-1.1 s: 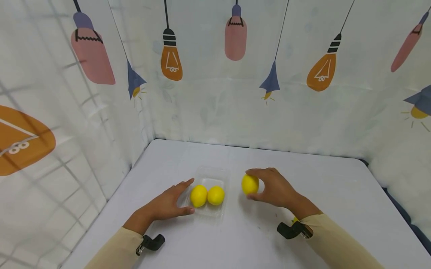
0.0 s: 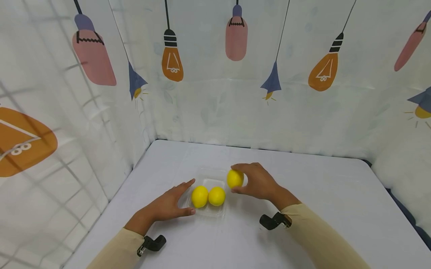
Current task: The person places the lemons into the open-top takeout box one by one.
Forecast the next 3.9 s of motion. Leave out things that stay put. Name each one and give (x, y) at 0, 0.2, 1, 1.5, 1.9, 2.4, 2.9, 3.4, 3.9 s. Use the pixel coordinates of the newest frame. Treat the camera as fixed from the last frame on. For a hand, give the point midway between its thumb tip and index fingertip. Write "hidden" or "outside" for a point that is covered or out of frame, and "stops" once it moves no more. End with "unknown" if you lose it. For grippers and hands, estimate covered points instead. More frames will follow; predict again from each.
yellow lemon: (235, 179) (233, 178) (223, 178) (218, 177) (215, 177) (212, 178) stops
right hand: (225, 181) (223, 180) (213, 179) (207, 178) (204, 178) (201, 179) (202, 182) (204, 181) (219, 185)

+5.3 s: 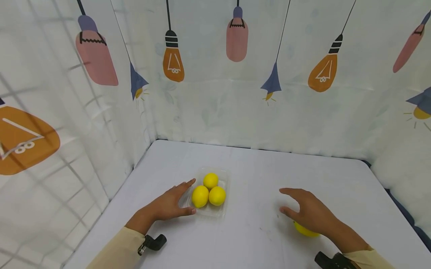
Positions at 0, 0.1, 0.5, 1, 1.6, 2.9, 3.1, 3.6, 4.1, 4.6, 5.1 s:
yellow lemon: (306, 229) (306, 229) (306, 229) (306, 229) (307, 223) (300, 209) (299, 211) (297, 211) (295, 210) (290, 202) (279, 191)
right hand: (275, 203) (277, 203) (286, 207) (295, 215) (296, 223) (293, 213) (294, 214) (291, 216) (287, 215) (281, 207) (270, 196)

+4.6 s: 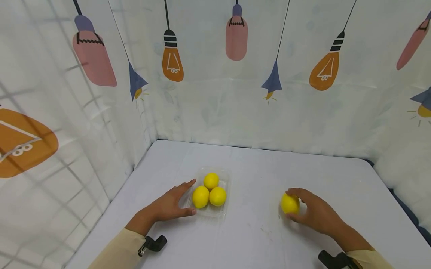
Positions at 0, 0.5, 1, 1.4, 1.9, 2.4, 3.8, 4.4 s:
yellow lemon: (290, 204) (279, 193) (265, 186) (255, 181) (248, 178) (237, 176) (222, 178) (221, 181)
right hand: (282, 207) (271, 197) (257, 189) (247, 185) (238, 181) (227, 179) (213, 178) (214, 182)

